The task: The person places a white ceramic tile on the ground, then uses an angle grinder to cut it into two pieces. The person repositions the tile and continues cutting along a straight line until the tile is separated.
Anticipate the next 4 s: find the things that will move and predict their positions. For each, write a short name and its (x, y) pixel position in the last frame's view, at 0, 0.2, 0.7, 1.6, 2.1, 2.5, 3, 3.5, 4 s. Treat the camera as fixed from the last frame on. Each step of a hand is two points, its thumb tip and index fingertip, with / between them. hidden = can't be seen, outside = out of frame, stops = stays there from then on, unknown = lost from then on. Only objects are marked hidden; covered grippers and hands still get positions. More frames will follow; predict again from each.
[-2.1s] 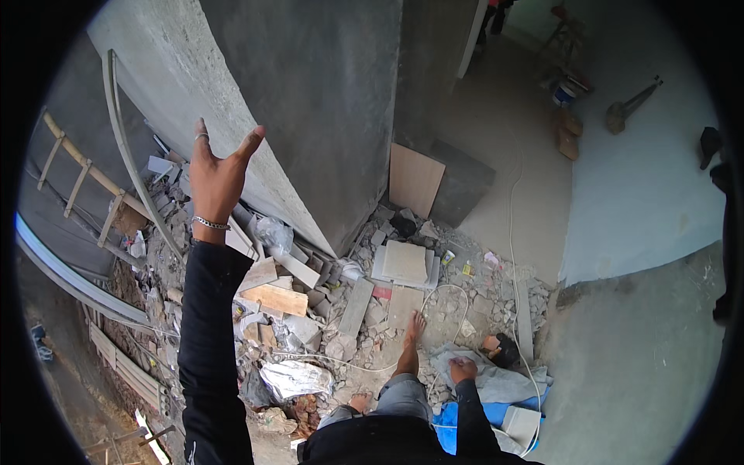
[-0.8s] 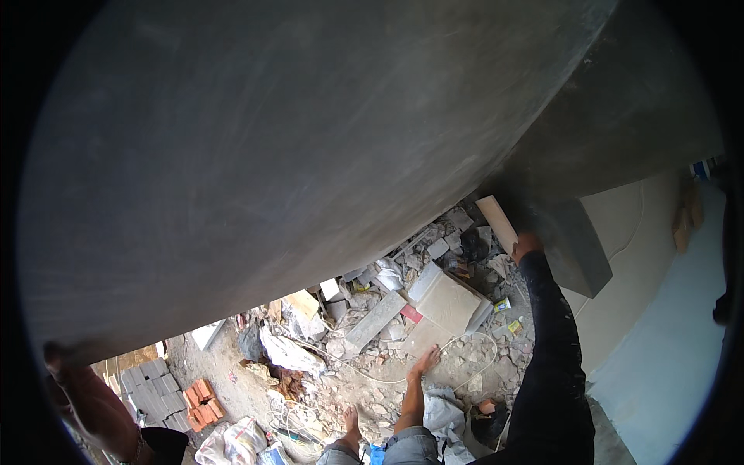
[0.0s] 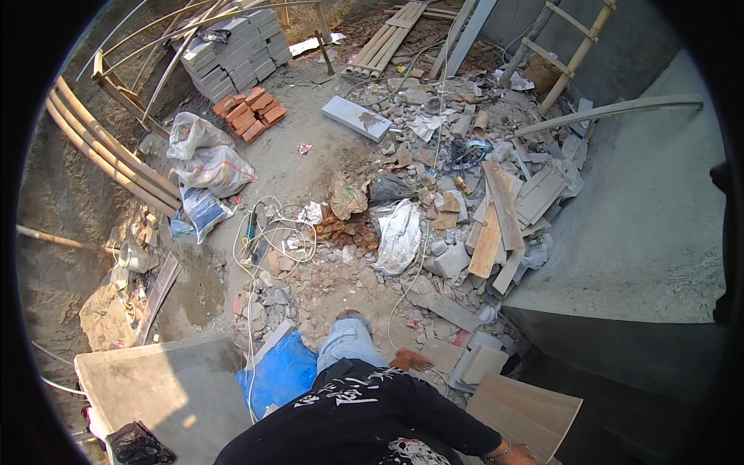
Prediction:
white embossed ceramic tile: (523, 421) (438, 366) (227, 121) (245, 49) (285, 54) (331, 94) (349, 110) (351, 116) (351, 119)
left hand: (538, 461)/(518, 463) (537, 426)/(510, 444) (380, 234)/(376, 249) (201, 48)/(209, 48) (252, 54)/(250, 56) (307, 96)/(304, 98) (329, 109)/(323, 112) stops
right hand: (530, 460)/(540, 458) (502, 432)/(508, 426) (345, 252)/(358, 239) (317, 82)/(307, 88) (338, 98)/(335, 105) (368, 127)/(371, 134) (384, 141)/(393, 148) stops

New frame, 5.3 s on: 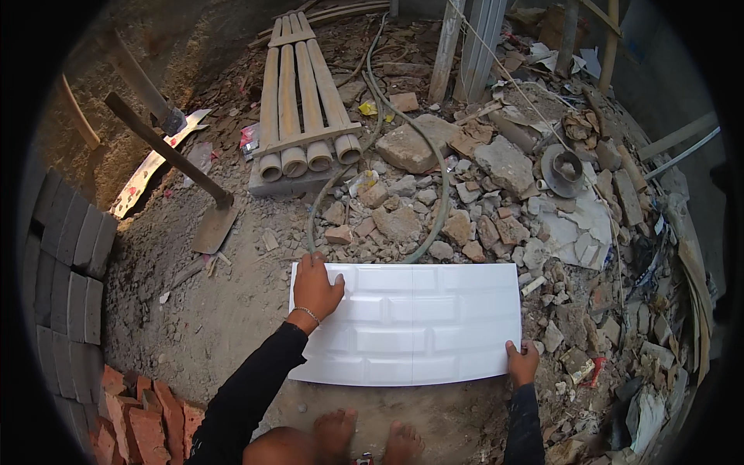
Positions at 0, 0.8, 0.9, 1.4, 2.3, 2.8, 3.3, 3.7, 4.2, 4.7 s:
green hose: (444, 203) (424, 210) (422, 205) (395, 75) (582, 220) (573, 237) stops
left hand: (338, 275)/(324, 263) (411, 229)/(411, 210) (413, 221)/(411, 203) (405, 61)/(395, 69) (512, 267)/(518, 252) (299, 316)/(286, 310) (300, 322)/(292, 316) (309, 320)/(287, 310) (336, 333)/(304, 293) (313, 319)/(289, 320)
right hand: (508, 342)/(514, 346) (537, 420)/(546, 417) (535, 418)/(545, 414) (526, 431)/(543, 421) (463, 439)/(474, 429) (499, 372)/(521, 362) (500, 336)/(521, 330) (498, 333)/(520, 323) (503, 328)/(521, 326) (503, 331)/(513, 337)

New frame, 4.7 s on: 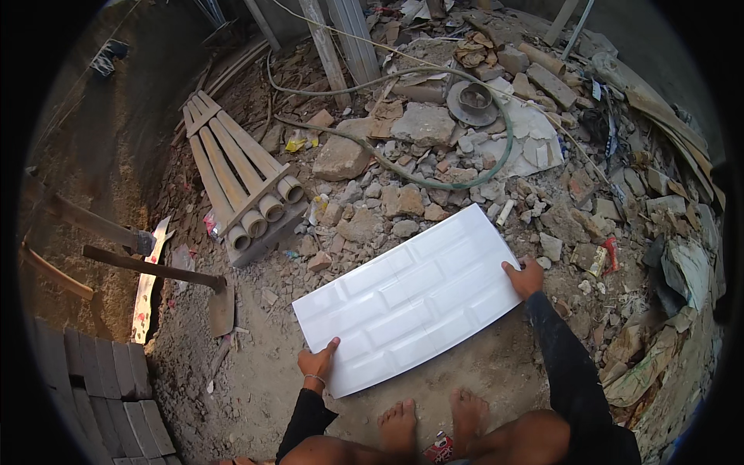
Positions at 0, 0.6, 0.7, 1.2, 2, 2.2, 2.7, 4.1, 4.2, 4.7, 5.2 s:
teal angle grinder: hidden hidden hidden hidden hidden outside outside hidden hidden (469, 286) (374, 315)
left hand: (335, 342)/(319, 353) (331, 335)/(313, 349) (333, 340)/(314, 354) (331, 330)/(298, 333) (376, 319)/(354, 296) (428, 331)/(420, 303) (515, 326)/(525, 306) (642, 425)/(657, 402) unknown
right hand: (505, 266)/(518, 266) (507, 270)/(518, 276) (509, 270)/(520, 276) (489, 265)/(502, 242) (533, 384)/(557, 358) (547, 435)/(559, 429) outside unknown

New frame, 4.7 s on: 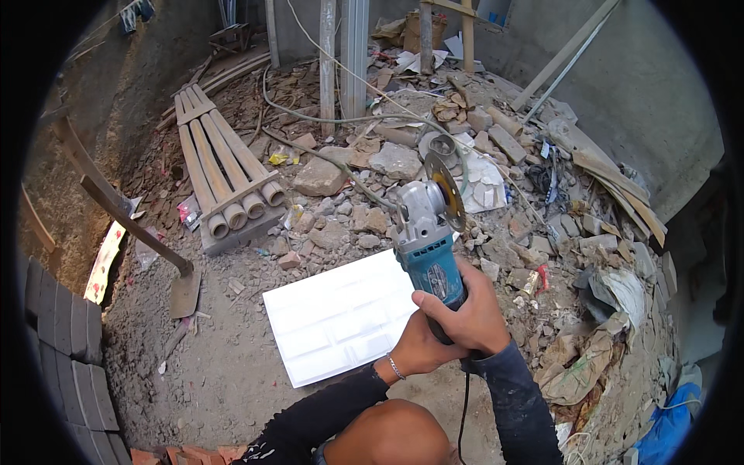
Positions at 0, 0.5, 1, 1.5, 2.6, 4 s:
teal angle grinder: (432, 256) (346, 295) (321, 308) (327, 307) (343, 277) (345, 273)
left hand: (468, 345)/(462, 309) (387, 345)/(377, 331) (360, 359)/(338, 348) (362, 362)/(343, 351) (352, 288)/(345, 290) (348, 283)/(343, 286)
right hand: (416, 299)/(430, 274) (336, 316)/(356, 303) (317, 332)/(333, 331) (318, 323)/(334, 333) (338, 317)/(353, 306) (338, 315)/(351, 304)

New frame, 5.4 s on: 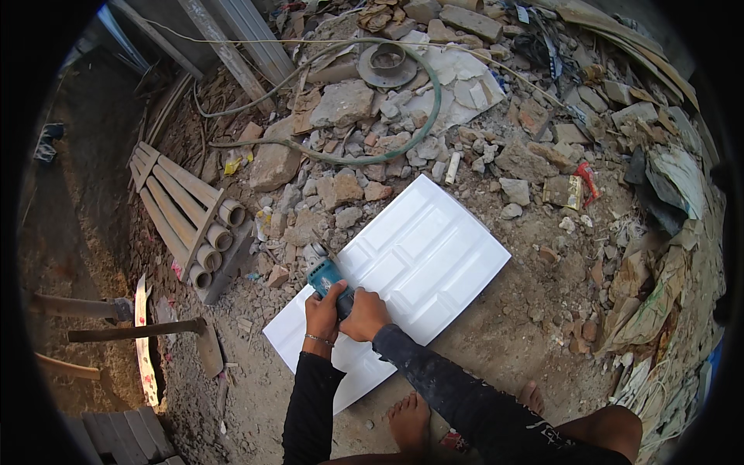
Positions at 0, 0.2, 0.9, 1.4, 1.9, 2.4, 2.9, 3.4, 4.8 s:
teal angle grinder: (328, 279) (328, 279) (328, 281) (330, 282) (330, 282) (333, 286) (333, 288) (337, 291) (342, 297)
left hand: (342, 283)/(339, 287) (341, 282)/(338, 285) (341, 284)/(338, 288) (343, 287)/(341, 290) (345, 289)/(341, 292) (348, 293)/(343, 295) (349, 294)/(344, 297) (351, 298)/(346, 299) (357, 303)/(354, 304)
right hand: (344, 324)/(358, 303) (344, 324)/(358, 302) (345, 325)/(359, 304) (347, 328)/(361, 307) (349, 329)/(362, 309) (351, 333)/(364, 312) (353, 335)/(366, 314) (356, 339)/(369, 317) (363, 344)/(375, 324)

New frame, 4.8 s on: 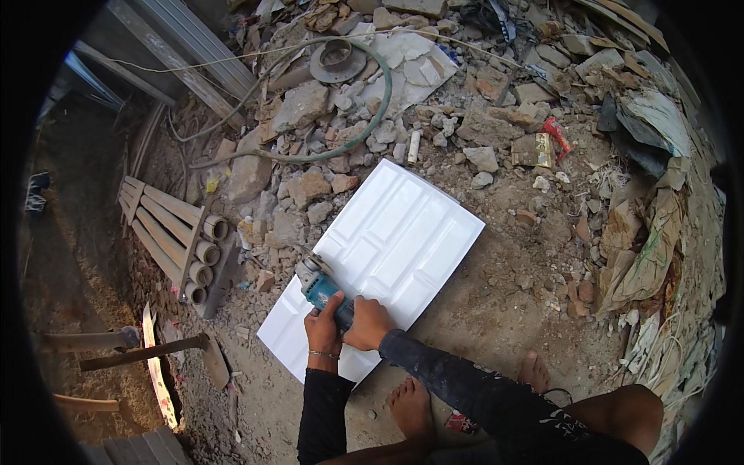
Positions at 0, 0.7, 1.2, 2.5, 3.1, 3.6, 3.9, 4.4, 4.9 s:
teal angle grinder: (323, 291) (325, 292) (327, 294) (333, 299) (333, 300) (336, 303) (335, 302) (339, 306) (340, 307)
left hand: (338, 294)/(337, 296) (342, 297)/(339, 300) (341, 298)/(339, 300) (346, 303)/(343, 304) (348, 305)/(345, 305) (350, 306)/(347, 308) (349, 307)/(347, 308) (353, 309)/(351, 311) (356, 311)/(352, 312)
right hand: (350, 334)/(360, 313) (354, 335)/(364, 315) (353, 337)/(364, 316) (359, 341)/(370, 319) (362, 343)/(372, 322) (365, 344)/(375, 324) (365, 344)/(375, 324) (368, 347)/(378, 327) (370, 348)/(380, 328)

